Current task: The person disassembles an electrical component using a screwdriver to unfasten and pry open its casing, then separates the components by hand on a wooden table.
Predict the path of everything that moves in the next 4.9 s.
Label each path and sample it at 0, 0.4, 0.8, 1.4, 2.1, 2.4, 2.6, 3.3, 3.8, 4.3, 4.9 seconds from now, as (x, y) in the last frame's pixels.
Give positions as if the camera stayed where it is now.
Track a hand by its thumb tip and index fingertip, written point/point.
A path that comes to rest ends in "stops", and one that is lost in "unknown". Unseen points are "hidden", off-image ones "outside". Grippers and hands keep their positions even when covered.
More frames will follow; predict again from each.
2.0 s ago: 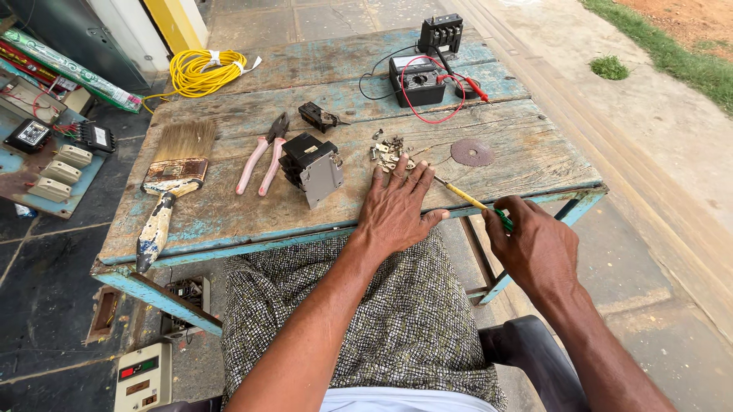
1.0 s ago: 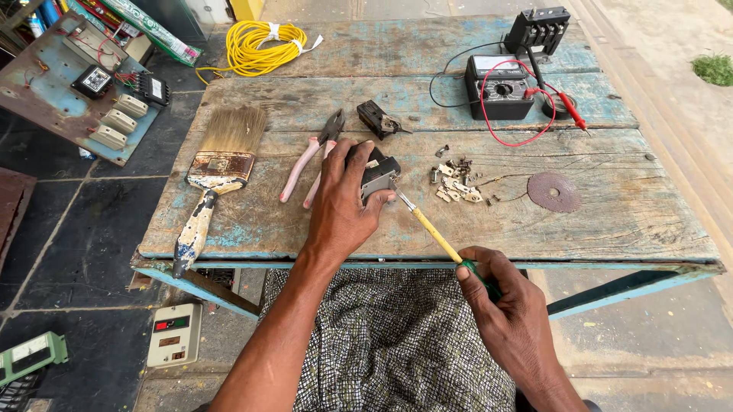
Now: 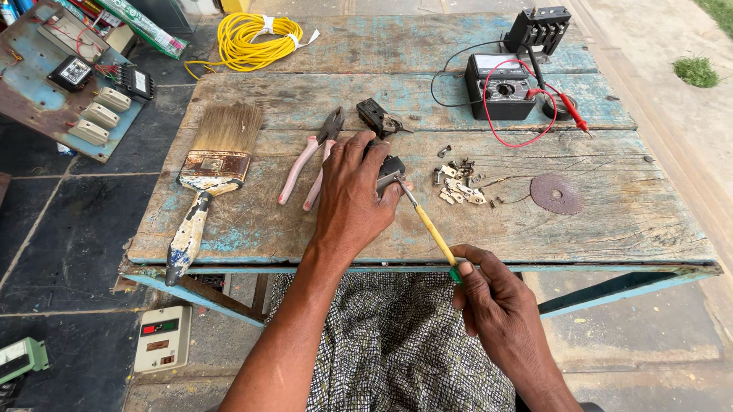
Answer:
screwdriver with green handle and yellow shaft: (450, 259) (453, 258) (445, 253) (456, 252) (472, 278) (468, 284) (472, 284) (478, 277) (472, 274) (476, 285) (471, 279)
black electrical contactor body: (379, 168) (379, 165) (378, 161) (378, 165) (388, 180) (387, 181) (386, 178) stops
grey metal base plate: (389, 185) (390, 183) (392, 180) (392, 183) (401, 195) (401, 197) (398, 192) (396, 194) (397, 201) (399, 202) (395, 197)
left hand: (400, 191)/(385, 145) (401, 194)/(394, 155) (392, 193)/(390, 156) (399, 196)/(391, 161) (402, 207)/(398, 176) (401, 210)/(399, 179) (400, 208)/(395, 176) (394, 211)/(396, 173) (396, 207)/(395, 176) (402, 209)/(396, 174) (414, 219)/(395, 173)
right hand: (464, 266)/(451, 255) (474, 263)/(454, 259) (458, 268)/(428, 261) (460, 269)/(467, 253) (469, 303)/(466, 278) (477, 290)/(470, 279) (474, 305)/(488, 278) (474, 301)/(493, 274) (478, 289)/(489, 279) (475, 308)/(495, 275) (473, 297)/(482, 284)

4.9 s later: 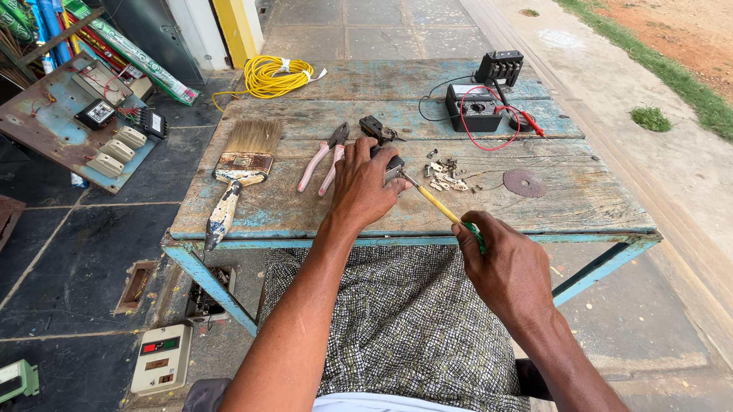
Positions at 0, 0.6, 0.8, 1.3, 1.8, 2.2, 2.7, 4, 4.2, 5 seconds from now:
right hand: (457, 230)/(465, 226) (457, 230)/(480, 204) (461, 229)/(470, 220) (451, 235)/(474, 216) (461, 230)/(468, 221) (456, 235)/(468, 218) (449, 240)/(464, 227) stops

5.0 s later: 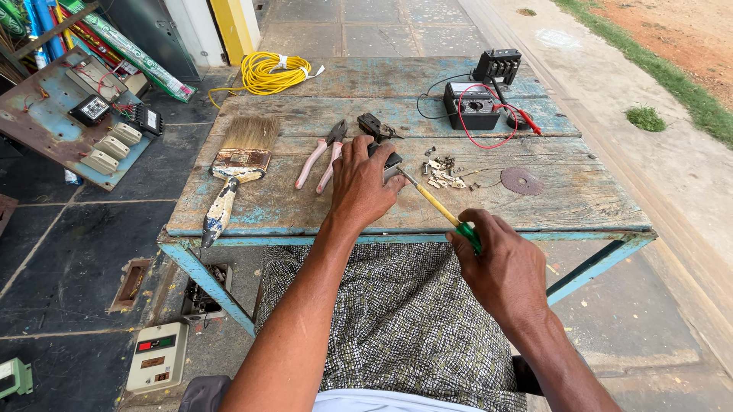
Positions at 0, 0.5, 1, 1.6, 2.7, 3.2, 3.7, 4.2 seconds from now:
right hand: (453, 233)/(463, 224) (452, 232)/(472, 211) (455, 237)/(464, 228) (450, 236)/(465, 215) (452, 236)/(466, 218) (450, 238)/(464, 228) (453, 233)/(463, 223) (452, 234)/(469, 214)

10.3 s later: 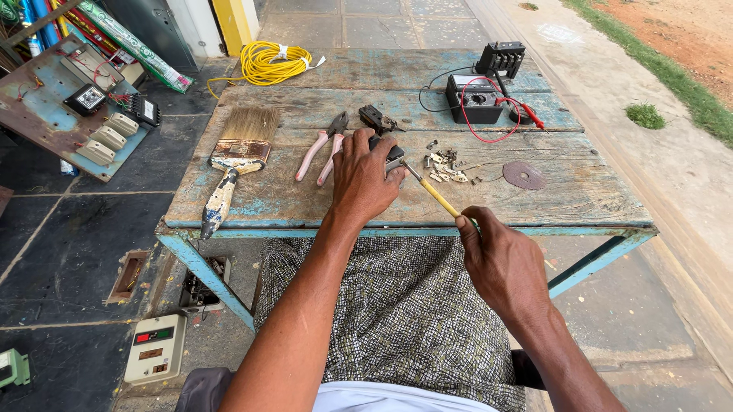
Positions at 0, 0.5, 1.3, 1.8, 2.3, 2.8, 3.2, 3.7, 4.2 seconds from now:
screwdriver with green handle and yellow shaft: (458, 215) (462, 214) (463, 215) (465, 216) (465, 216) (466, 215) (466, 217) (464, 216) (455, 173)
grey metal base plate: (394, 166) (394, 168) (394, 167) (395, 169) (396, 170) (397, 170) (400, 173) (401, 176) (404, 178)
right hand: (458, 226)/(470, 220) (460, 224)/(469, 213) (457, 227)/(471, 214) (461, 227)/(477, 213) (458, 230)/(480, 211) (464, 231)/(474, 217) (463, 229)/(474, 218) (463, 230)/(472, 219) (438, 190)/(446, 185)

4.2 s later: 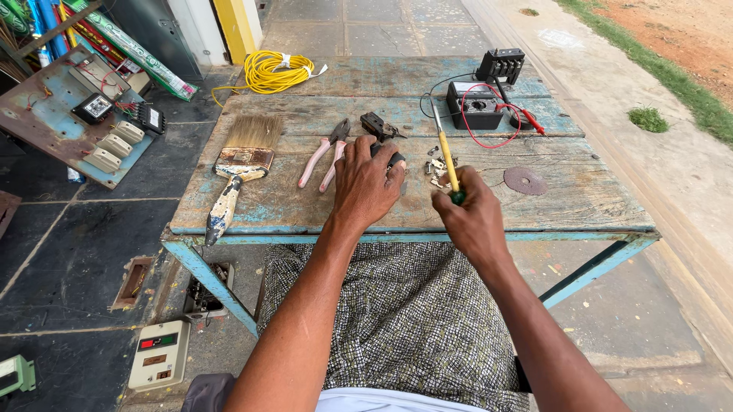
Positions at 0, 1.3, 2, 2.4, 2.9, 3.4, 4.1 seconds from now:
screwdriver with green handle and yellow shaft: (452, 177) (423, 169) (494, 166) (511, 178) (512, 184) stops
grey metal base plate: (402, 183) hidden (400, 186) (401, 185) (402, 185) (400, 191) (518, 151)
left hand: (401, 167)/(392, 148) (394, 164)/(392, 148) (392, 166)/(392, 151) (392, 167)/(391, 150) (397, 169)/(393, 151) (396, 161)/(391, 147) (406, 184)/(389, 148)
right hand: (436, 195)/(443, 189) (405, 173)/(412, 176) (483, 178)/(489, 185) (509, 181)/(514, 182) (408, 198)/(433, 159) (373, 207)/(423, 162) (482, 159)/(526, 136)

